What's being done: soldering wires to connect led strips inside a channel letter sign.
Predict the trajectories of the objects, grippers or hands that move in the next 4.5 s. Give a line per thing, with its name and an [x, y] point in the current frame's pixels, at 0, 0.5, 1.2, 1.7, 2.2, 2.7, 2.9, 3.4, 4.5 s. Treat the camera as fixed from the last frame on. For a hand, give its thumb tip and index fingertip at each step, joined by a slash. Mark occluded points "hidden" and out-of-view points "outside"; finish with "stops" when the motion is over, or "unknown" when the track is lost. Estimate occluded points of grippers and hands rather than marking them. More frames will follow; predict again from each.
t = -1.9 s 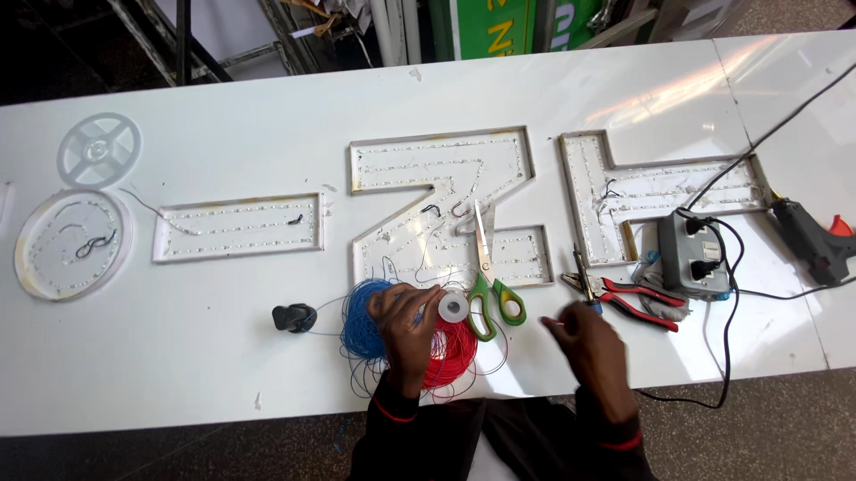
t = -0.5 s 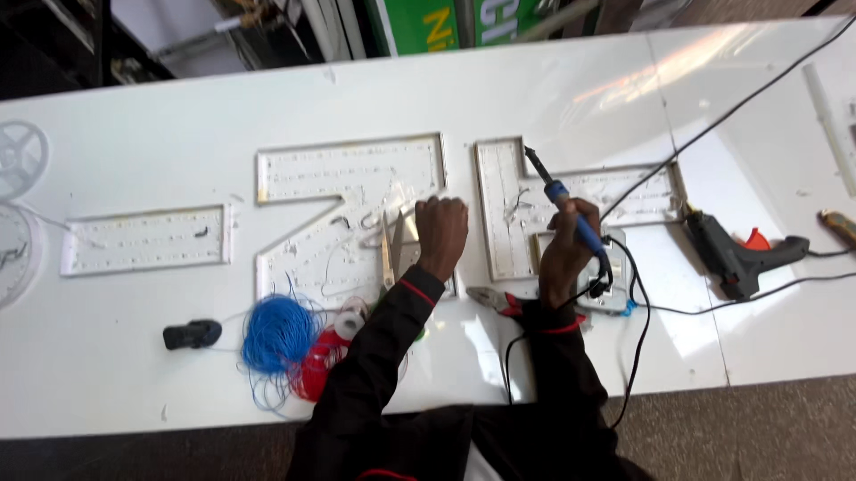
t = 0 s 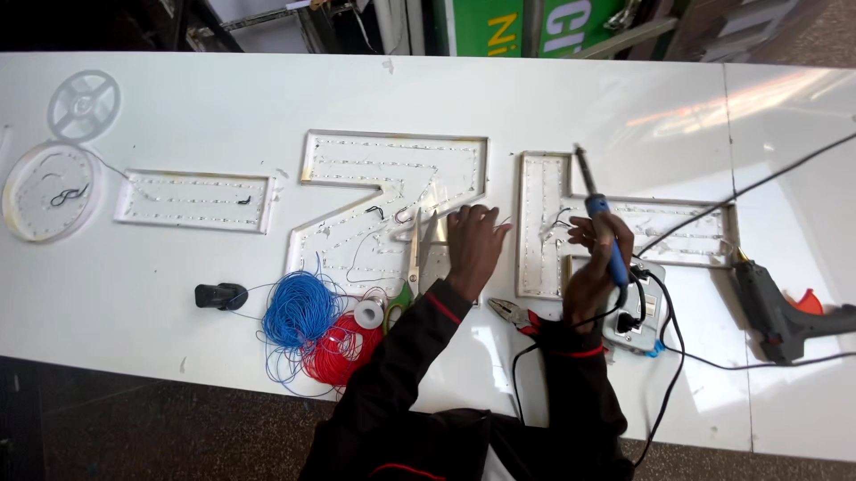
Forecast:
blue soldering iron: [599, 214] [601, 220] [647, 246] [644, 207] [628, 206] [626, 198] [629, 196] [631, 187] [617, 183]
thin silver solder wire strand: [435, 223] [389, 226] [473, 197] [462, 206] [471, 218] stops
left hand: [509, 227]/[497, 212] [378, 216]/[381, 215] [528, 169]/[526, 166] [532, 191]/[523, 188] [538, 198]/[531, 199] [538, 190]/[533, 192] [520, 178]/[520, 182] [533, 176]/[525, 181] [539, 182]/[534, 186]
right hand: [607, 232]/[602, 213] [623, 228]/[619, 216] [649, 260]/[659, 242] [677, 191]/[650, 197] [654, 187]/[630, 198] [653, 175]/[626, 189] [657, 175]/[628, 189] [661, 168]/[636, 180] [645, 162]/[622, 174]

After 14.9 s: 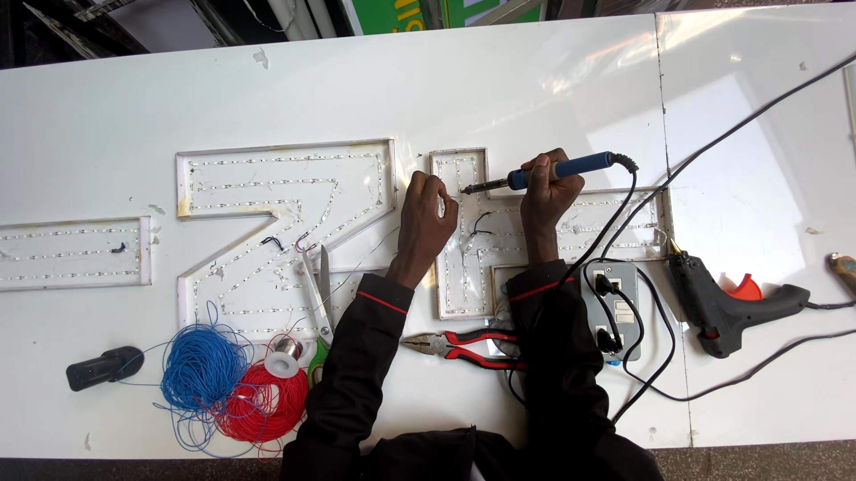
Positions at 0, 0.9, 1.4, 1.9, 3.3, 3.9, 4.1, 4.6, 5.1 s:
thin silver solder wire strand: [389, 238] [424, 201] stops
right hand: [545, 153]/[525, 170] [528, 146]/[512, 163] stops

